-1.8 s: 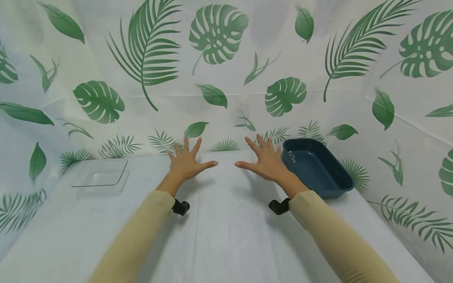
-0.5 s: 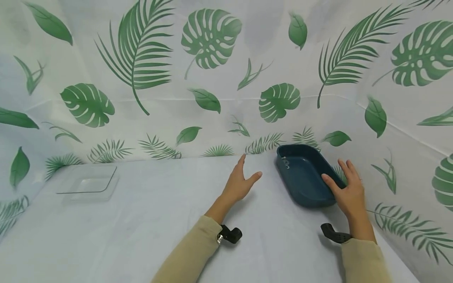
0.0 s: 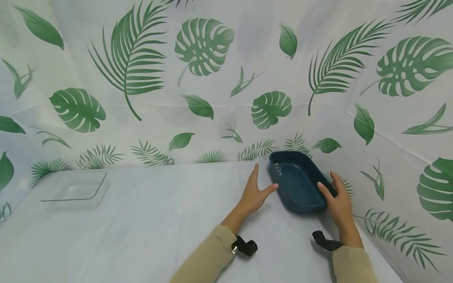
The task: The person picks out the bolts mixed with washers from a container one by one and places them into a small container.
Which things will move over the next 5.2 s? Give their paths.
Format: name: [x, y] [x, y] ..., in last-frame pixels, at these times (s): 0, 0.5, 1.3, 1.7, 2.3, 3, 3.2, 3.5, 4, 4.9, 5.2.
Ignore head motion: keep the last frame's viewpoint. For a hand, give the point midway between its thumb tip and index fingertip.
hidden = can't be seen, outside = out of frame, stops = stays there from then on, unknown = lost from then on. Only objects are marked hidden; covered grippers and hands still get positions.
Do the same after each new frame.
dark blue plastic tub: [300, 182] [300, 181] [287, 182] [278, 183] [262, 183] [236, 183] [228, 183] [219, 184] [207, 185] [199, 185] [199, 185]
pile of metal bolts and washers: [277, 169] [278, 168] [267, 168] [258, 170] [244, 170] [218, 170] [212, 171] [203, 171] [193, 172] [186, 173] [186, 173]
left hand: [274, 172] [287, 177] [273, 180] [264, 180] [248, 180] [220, 181] [213, 182] [203, 183] [191, 184] [184, 182] [184, 182]
right hand: [333, 176] [334, 180] [321, 182] [312, 183] [296, 181] [269, 181] [261, 181] [253, 182] [240, 182] [232, 182] [232, 181]

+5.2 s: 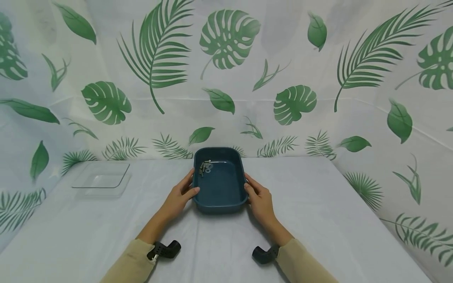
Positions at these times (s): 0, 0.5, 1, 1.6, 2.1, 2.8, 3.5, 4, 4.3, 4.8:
right hand: [252, 178] [252, 179] [245, 175] [219, 179] [213, 174] [212, 172] [208, 171] stops

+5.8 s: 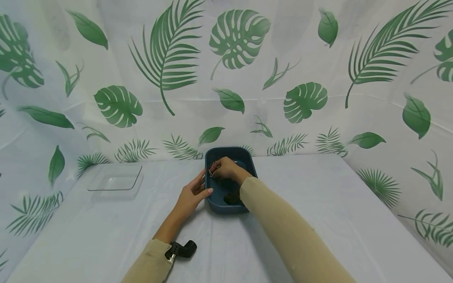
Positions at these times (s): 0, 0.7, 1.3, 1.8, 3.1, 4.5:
right hand: [220, 174] [220, 174] [225, 172] [232, 167] [260, 171] [262, 174]

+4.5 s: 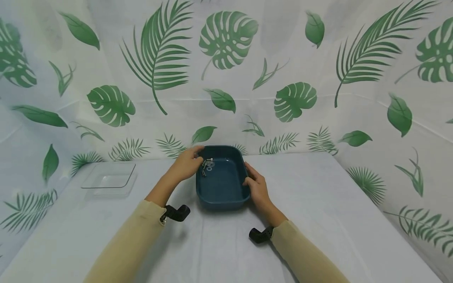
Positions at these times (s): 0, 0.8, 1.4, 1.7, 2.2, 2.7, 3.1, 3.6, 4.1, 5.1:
pile of metal bolts and washers: [207, 166] [220, 162] [232, 163] [232, 164] [236, 164] [237, 166] hidden hidden hidden hidden
left hand: [211, 152] [225, 147] [231, 153] [231, 159] [239, 166] [242, 167] [243, 169] [244, 167] stops

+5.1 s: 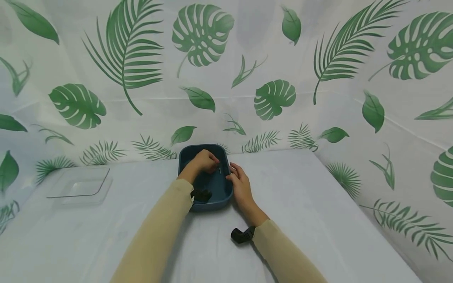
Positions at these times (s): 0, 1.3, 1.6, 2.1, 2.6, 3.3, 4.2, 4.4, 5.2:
small silver bolt: hidden hidden [220, 167] [217, 165] [204, 158] [161, 158] [102, 166] [97, 168] hidden
left hand: [224, 164] [228, 166] [227, 167] [225, 165] [212, 158] [173, 158] [114, 164] [110, 168] [114, 179]

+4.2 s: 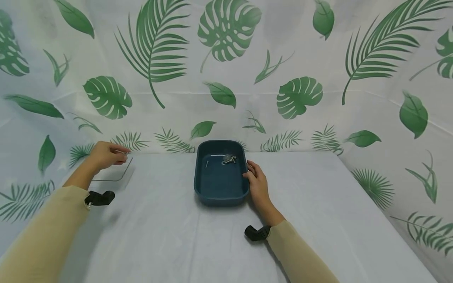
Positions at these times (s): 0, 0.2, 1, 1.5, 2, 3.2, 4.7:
small silver bolt: [127, 156] [122, 158] hidden hidden hidden [109, 170] [109, 170]
left hand: [137, 155] [133, 158] [136, 169] [135, 170] [136, 170] [215, 155] [227, 168]

